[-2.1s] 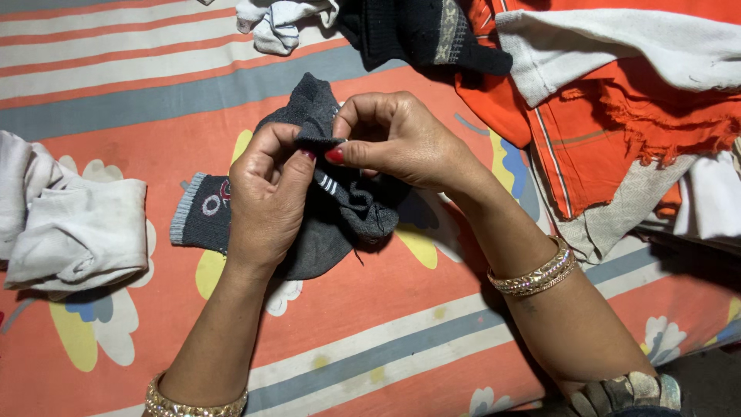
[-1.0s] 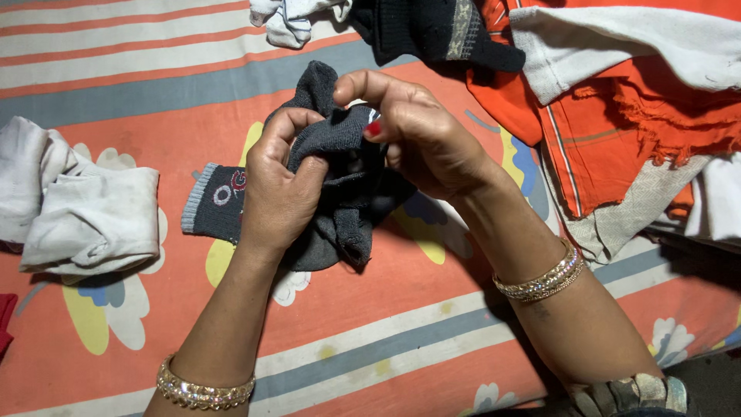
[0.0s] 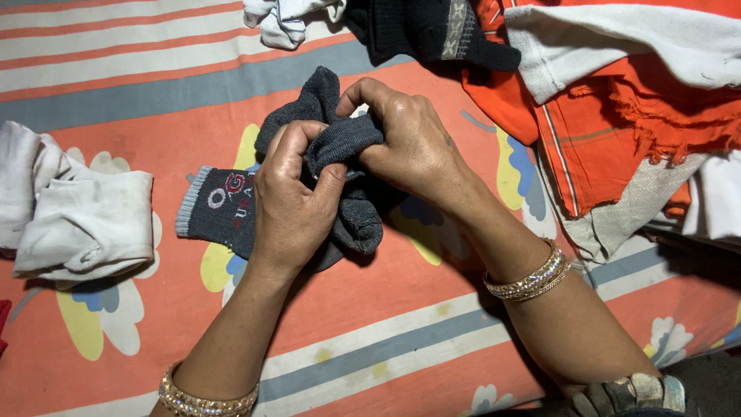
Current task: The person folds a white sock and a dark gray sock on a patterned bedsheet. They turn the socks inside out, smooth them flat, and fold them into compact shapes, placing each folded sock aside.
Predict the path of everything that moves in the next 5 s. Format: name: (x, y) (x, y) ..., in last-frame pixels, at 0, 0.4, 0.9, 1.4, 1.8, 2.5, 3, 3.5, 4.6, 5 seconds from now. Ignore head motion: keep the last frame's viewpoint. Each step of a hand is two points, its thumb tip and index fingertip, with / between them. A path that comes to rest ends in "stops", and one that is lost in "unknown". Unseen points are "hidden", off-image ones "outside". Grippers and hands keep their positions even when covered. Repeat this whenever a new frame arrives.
dark gray Adidas sock: (342, 156) (341, 158) (323, 165) (332, 160) (345, 160) (327, 175) (319, 176) (337, 163) (329, 162) (336, 166)
left hand: (343, 161)/(335, 141) (334, 153)/(322, 132) (322, 154)/(295, 133) (315, 173)/(315, 143) (344, 202)/(363, 160) (315, 127)/(293, 130) (324, 142)/(311, 124) (334, 161)/(318, 124) (321, 122)/(275, 72) (332, 135)/(285, 80)
right hand: (354, 145)/(348, 116) (347, 142)/(345, 115) (338, 171)/(308, 120) (347, 149)/(329, 97) (328, 132)/(345, 63) (330, 192)/(301, 136) (338, 215)/(306, 131) (335, 167)/(330, 119) (350, 195)/(319, 112) (342, 192)/(319, 116)

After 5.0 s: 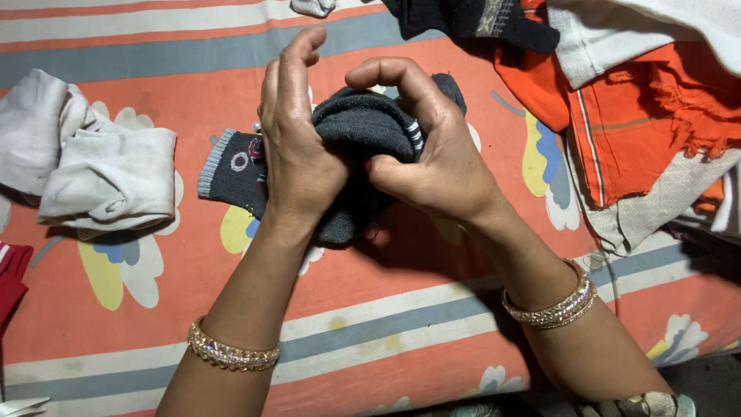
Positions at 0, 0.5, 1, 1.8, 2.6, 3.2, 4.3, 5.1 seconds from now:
dark gray Adidas sock: (364, 134) (414, 138) (412, 196) (435, 199) (435, 145) (419, 105) (433, 105) (391, 105)
left hand: (360, 103)/(317, 38) (378, 141)/(407, 86) (398, 189)/(308, 147) (298, 224)/(210, 178) (417, 169)/(411, 146) (413, 132)/(391, 99) (420, 148)/(408, 100) (380, 93)/(349, 63)
right hand: (370, 161)/(352, 76) (401, 120)/(470, 52) (404, 199)/(493, 148) (448, 218)/(471, 210) (430, 160)/(438, 129) (435, 122)/(417, 57) (411, 82)/(440, 31) (398, 138)/(403, 43)

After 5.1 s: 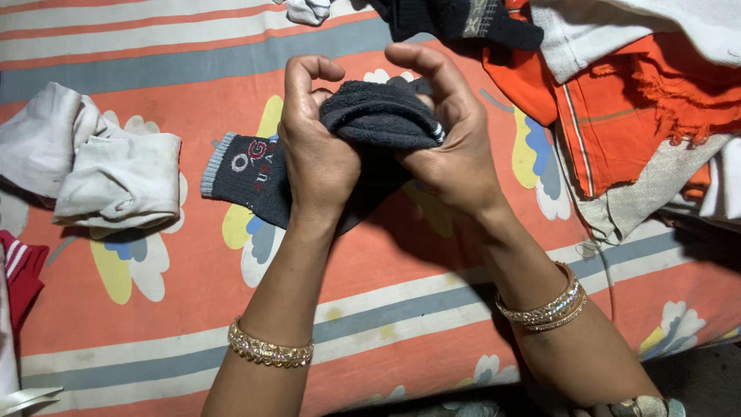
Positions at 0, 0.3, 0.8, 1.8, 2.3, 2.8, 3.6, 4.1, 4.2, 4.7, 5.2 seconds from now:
dark gray Adidas sock: (380, 116) (362, 131) (406, 120) (385, 121) (385, 134) (421, 136) (381, 138) (400, 124) (410, 128) (398, 130) (389, 133)
left hand: (370, 104)/(338, 77) (339, 97)/(332, 69) (415, 131)/(395, 88) (381, 115)/(352, 84) (387, 137)/(349, 83) (432, 167)/(405, 114) (377, 118)/(364, 87) (400, 139)/(393, 88) (419, 145)/(405, 91) (404, 140)/(375, 94) (388, 127)/(388, 108)
right hand: (387, 147)/(388, 57) (387, 187)/(354, 98) (395, 103)/(425, 48) (378, 144)/(391, 73) (378, 147)/(395, 85) (395, 129)/(424, 62) (402, 178)/(363, 105) (397, 121)/(422, 59) (400, 122)/(421, 61) (401, 140)/(408, 80) (409, 166)/(380, 93)

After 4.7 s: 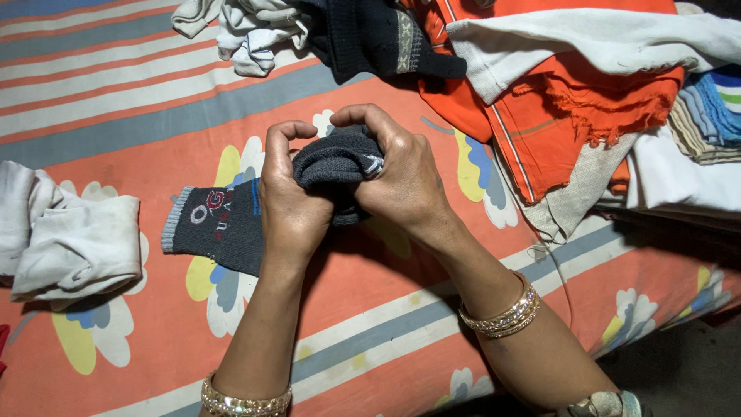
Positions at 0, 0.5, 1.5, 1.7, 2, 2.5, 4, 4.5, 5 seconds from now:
dark gray Adidas sock: (338, 164) (329, 168) (350, 166) (341, 165) (331, 157) (338, 162) (303, 144) (343, 146) (357, 134)
left hand: (346, 172)/(313, 134) (331, 162)/(328, 146) (366, 215)/(362, 151) (350, 193)/(344, 151) (331, 153)/(312, 144) (335, 164)/(331, 142) (317, 165)/(297, 123) (318, 170)/(308, 126) (269, 163)/(260, 143)
right hand: (340, 173)/(338, 121) (346, 196)/(310, 136) (350, 174)/(340, 108) (346, 175)/(339, 120) (338, 174)/(328, 126) (370, 171)/(338, 119) (341, 137)/(340, 138) (419, 86)/(404, 95) (478, 67)/(456, 68)

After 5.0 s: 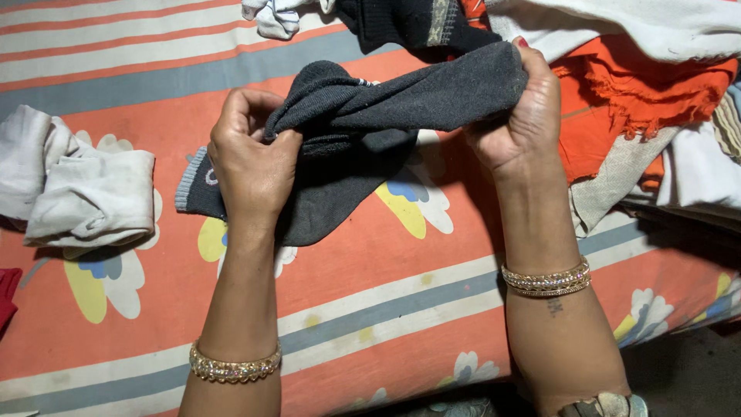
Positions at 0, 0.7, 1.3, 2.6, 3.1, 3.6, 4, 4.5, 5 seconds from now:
dark gray Adidas sock: (382, 104) (323, 88) (336, 131) (382, 138) (399, 113) (375, 121) (392, 123) (362, 141) (386, 115)
left hand: (289, 127)/(281, 106) (103, 100)/(131, 81) (278, 105)/(228, 55) (311, 113)/(319, 97) (277, 99)/(303, 109) (336, 122)/(295, 71) (370, 156)/(331, 79) (324, 118)/(281, 65) (331, 117)/(338, 105)
right hand: (516, 42)/(492, 41) (545, 35)/(527, 36) (326, 161)/(340, 99) (403, 74)/(397, 93) (465, 38)/(450, 63) (406, 84)/(414, 113) (433, 65)/(426, 111) (370, 116)/(366, 125) (428, 76)/(394, 94)

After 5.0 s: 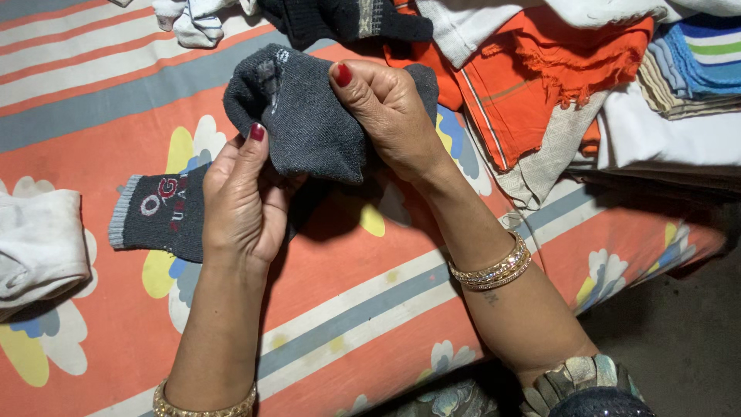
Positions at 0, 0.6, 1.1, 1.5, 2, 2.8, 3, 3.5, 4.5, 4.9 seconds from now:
dark gray Adidas sock: (315, 122) (303, 139) (281, 157) (253, 139) (190, 128) (262, 158) (265, 155) (268, 171) (276, 160) (278, 158)
left hand: (256, 131)/(265, 116) (134, 120)/(198, 113) (180, 123)/(202, 128) (124, 117)/(136, 99) outside (279, 165)/(255, 128) (245, 132)/(245, 142) (237, 133)/(239, 147) (304, 190)/(275, 145) (280, 168)/(273, 151)
right hand: (347, 78)/(318, 99) (331, 84)/(332, 117) (299, 167)/(290, 120) (319, 198)/(301, 108) (363, 102)/(367, 96) (389, 132)/(385, 87) (384, 94)/(382, 86) (383, 72)/(383, 93) (387, 72)/(390, 93) (351, 151)/(348, 114)

